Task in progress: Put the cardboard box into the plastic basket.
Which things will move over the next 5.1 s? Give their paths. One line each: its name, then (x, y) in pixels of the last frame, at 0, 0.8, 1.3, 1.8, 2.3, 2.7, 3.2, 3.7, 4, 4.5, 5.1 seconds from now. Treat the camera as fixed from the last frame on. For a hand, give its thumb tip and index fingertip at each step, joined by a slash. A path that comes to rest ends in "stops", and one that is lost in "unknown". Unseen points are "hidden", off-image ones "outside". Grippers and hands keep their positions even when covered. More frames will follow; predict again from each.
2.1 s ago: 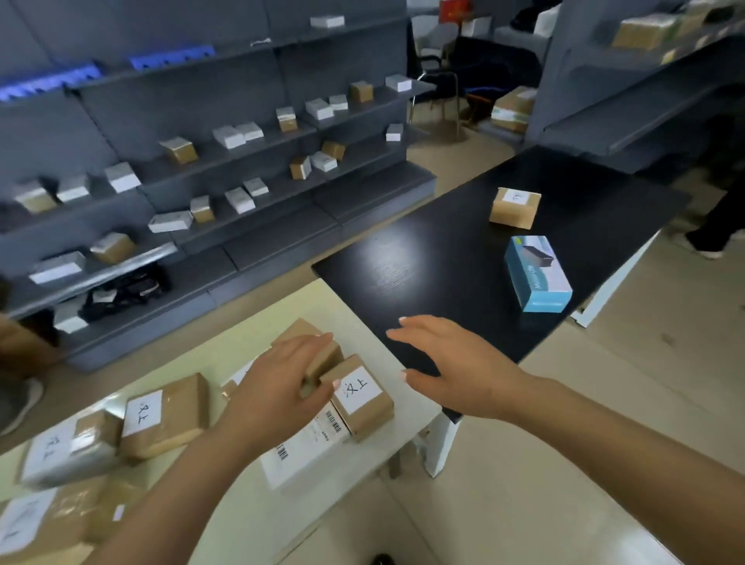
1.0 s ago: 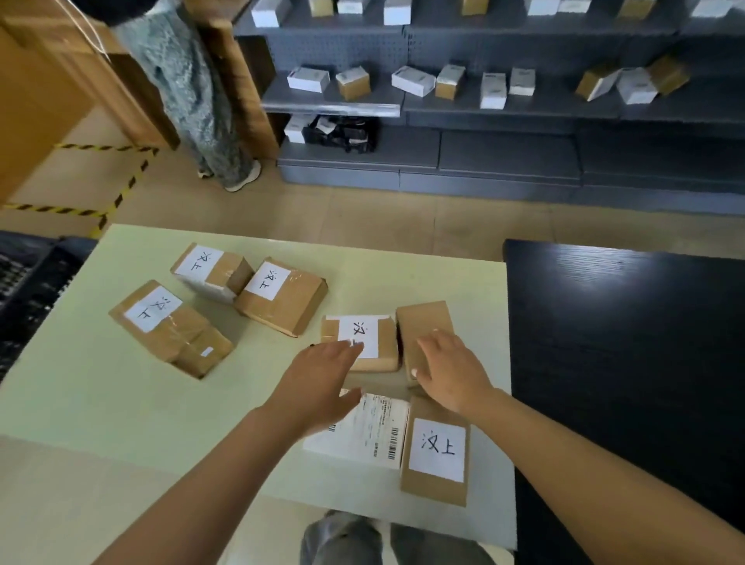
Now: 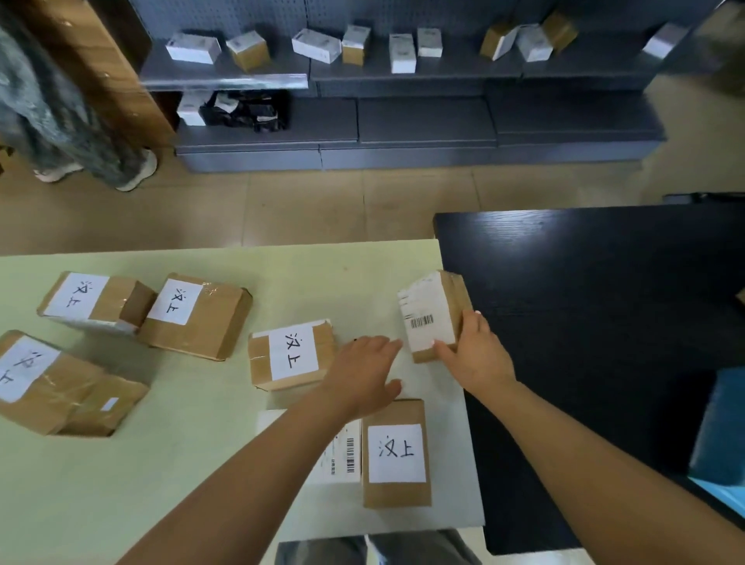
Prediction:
small brown cardboard box with white shipping label: (434, 315) (411, 263) (378, 243) (217, 317) outside hidden outside outside outside outside outside
left hand: (403, 375)/(401, 330) (422, 331)/(382, 245) (403, 342)/(337, 239) (206, 488)/(23, 407) unknown
right hand: (432, 341)/(463, 312) (436, 284)/(440, 246) (409, 276)/(411, 231) (236, 419)/(232, 303) unknown

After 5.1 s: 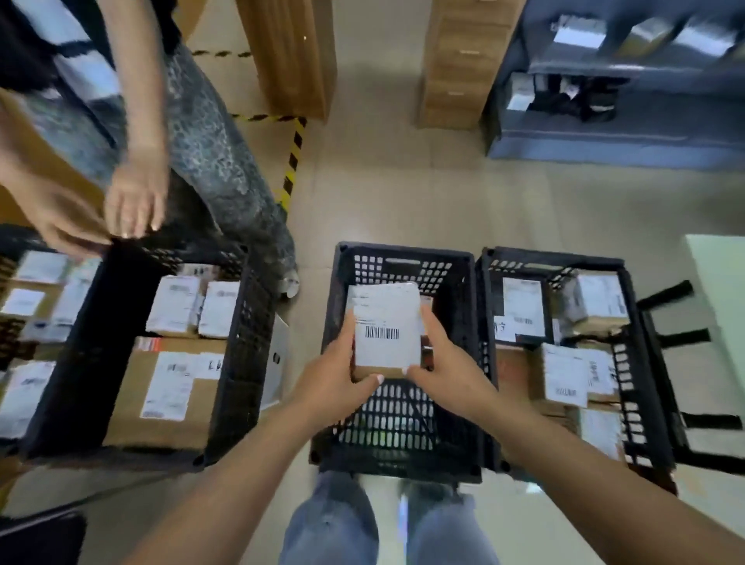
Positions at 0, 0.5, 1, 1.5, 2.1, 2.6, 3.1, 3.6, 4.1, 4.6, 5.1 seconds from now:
small brown cardboard box with white shipping label: (387, 330) (376, 345) (362, 351) (369, 336) stops
left hand: (387, 375)/(364, 301) (375, 367)/(353, 327) (363, 374)/(348, 344) (372, 338)/(369, 317) (689, 302)/(695, 254) unknown
right hand: (408, 367)/(424, 299) (377, 369)/(396, 326) (368, 370)/(377, 339) (380, 343)/(382, 315) (741, 364)/outside unknown

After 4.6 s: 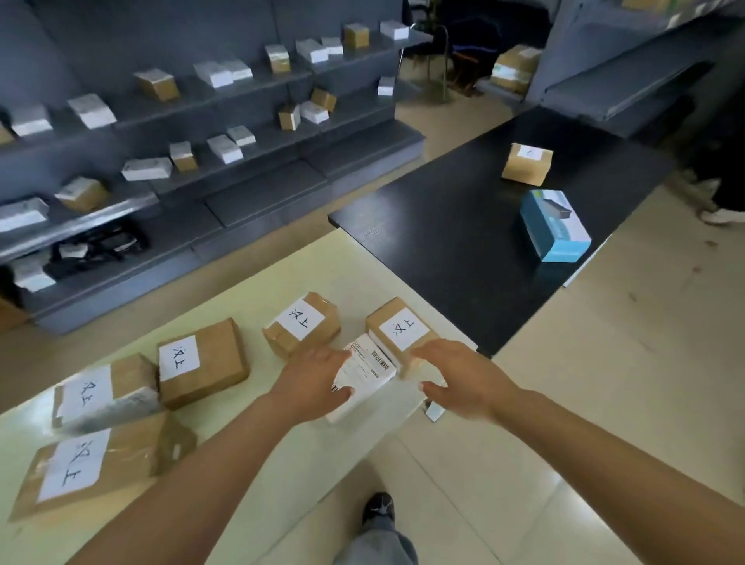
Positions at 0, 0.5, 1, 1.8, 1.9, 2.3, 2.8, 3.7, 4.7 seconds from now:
flat white box with shipping label: (361, 373) (359, 368) (350, 366) (325, 209) (326, 193) (350, 203) (346, 225) (196, 427) hidden
left hand: (353, 384)/(348, 347) (359, 404)/(337, 355) (369, 398)/(323, 371) (336, 233)/(294, 210) (340, 211)/(317, 194) (345, 215)/(334, 203) (346, 244)/(342, 228) (173, 508)/(112, 465) unknown
right hand: (419, 380)/(409, 346) (421, 358)/(407, 332) (429, 346)/(402, 325) (359, 255)/(348, 167) (356, 253)/(351, 159) (384, 242)/(360, 188) (387, 266)/(360, 191) (306, 464)/(213, 382) unknown

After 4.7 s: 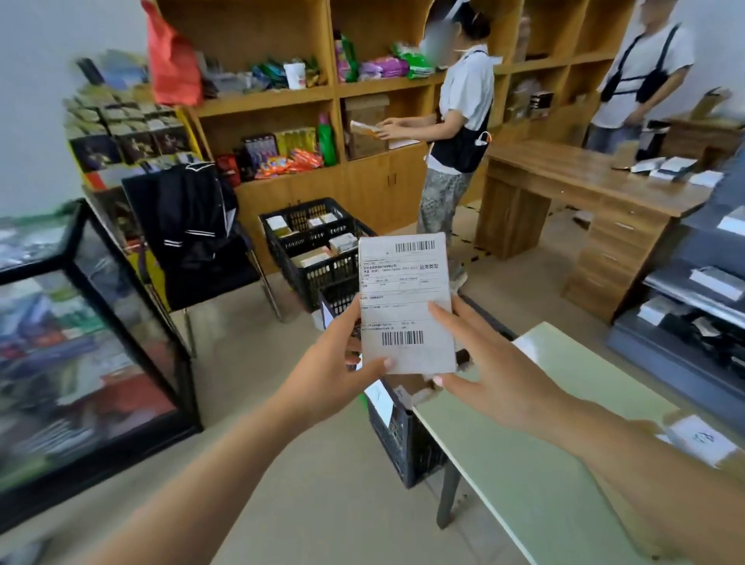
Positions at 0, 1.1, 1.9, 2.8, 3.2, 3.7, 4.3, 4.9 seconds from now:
flat white box with shipping label: (406, 304) (298, 228) (366, 221) (408, 310) (413, 321) (415, 315) (391, 257) hidden
left hand: (393, 362)/(378, 292) (285, 240)/(287, 216) (354, 229)/(365, 215) (395, 315)/(407, 307) (393, 326)/(406, 319) (393, 323)/(403, 317) (389, 258)/(403, 253) (379, 197)/(401, 190)
right hand: (436, 376)/(429, 300) (301, 251)/(303, 223) (356, 238)/(374, 222) (396, 322)/(411, 316) (397, 327)/(409, 323) (402, 326)/(417, 318) (396, 267)/(410, 261) (373, 210)/(394, 198)

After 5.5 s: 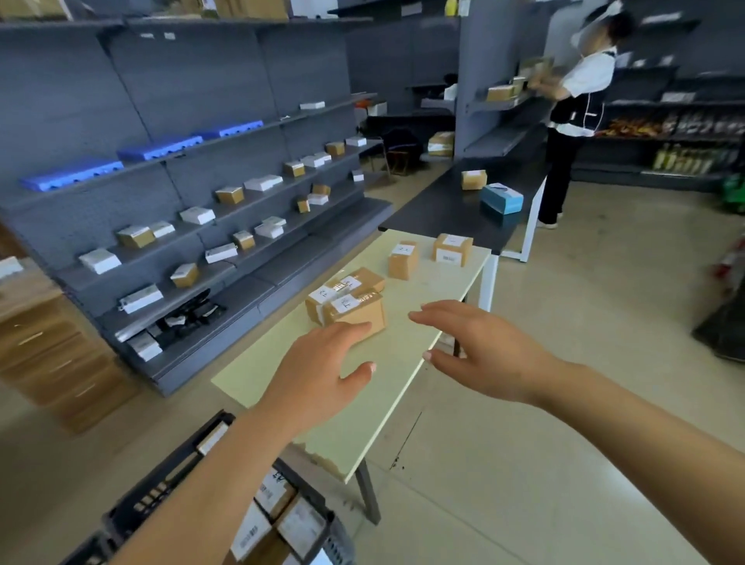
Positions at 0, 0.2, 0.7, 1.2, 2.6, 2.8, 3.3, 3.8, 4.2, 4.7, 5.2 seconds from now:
long taped brown cardboard box with labels: (355, 312) (355, 312) (355, 312) (355, 312) (366, 318) (382, 315) (405, 301) (413, 304) (399, 288) (357, 203) (350, 157)
left hand: (375, 361)/(370, 320) (389, 333)/(385, 303) (387, 280)/(382, 264) (382, 264)/(372, 256) (365, 313)/(335, 307) (390, 310)/(362, 312) (423, 284)/(386, 299) (426, 300)/(397, 306) (419, 284)/(390, 284) (391, 214)/(349, 190) (382, 185)/(347, 136)
right hand: (421, 352)/(404, 310) (442, 332)/(428, 297) (432, 280)/(419, 264) (417, 248)/(403, 240) (380, 298)/(357, 292) (393, 291)/(368, 288) (413, 277)/(392, 274) (437, 285)/(406, 274) (431, 278)/(397, 259) (389, 216)/(369, 181) (382, 175)/(370, 131)

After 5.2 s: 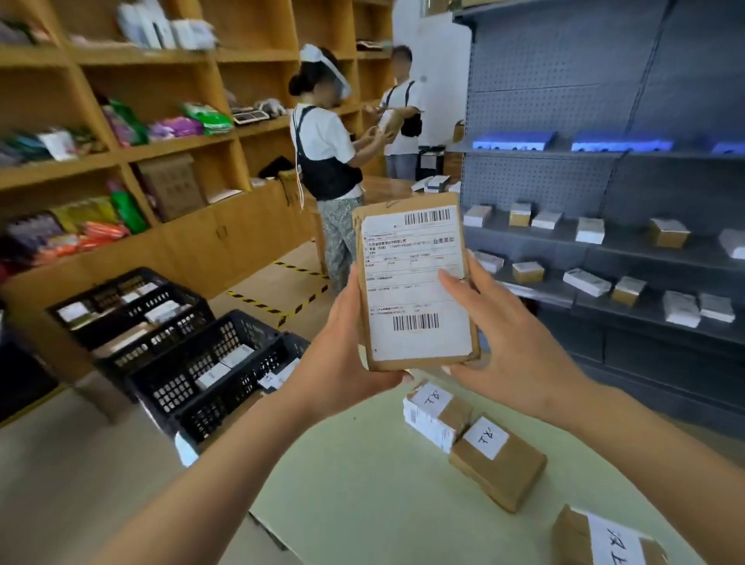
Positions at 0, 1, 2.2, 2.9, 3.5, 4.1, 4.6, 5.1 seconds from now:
long taped brown cardboard box with labels: (414, 283) outside outside (103, 259) (170, 303) (215, 388) (218, 396) (178, 345)
left hand: (412, 372)/(368, 246) outside outside (103, 293)/(109, 256) (151, 324)/(178, 299) (192, 403)/(216, 385) (202, 404)/(222, 390) (187, 332)/(203, 322)
right hand: (444, 362)/(444, 273) outside outside (111, 290)/(119, 255) (160, 327)/(185, 306) (201, 409)/(223, 387) (210, 408)/(231, 394) (186, 341)/(206, 330)

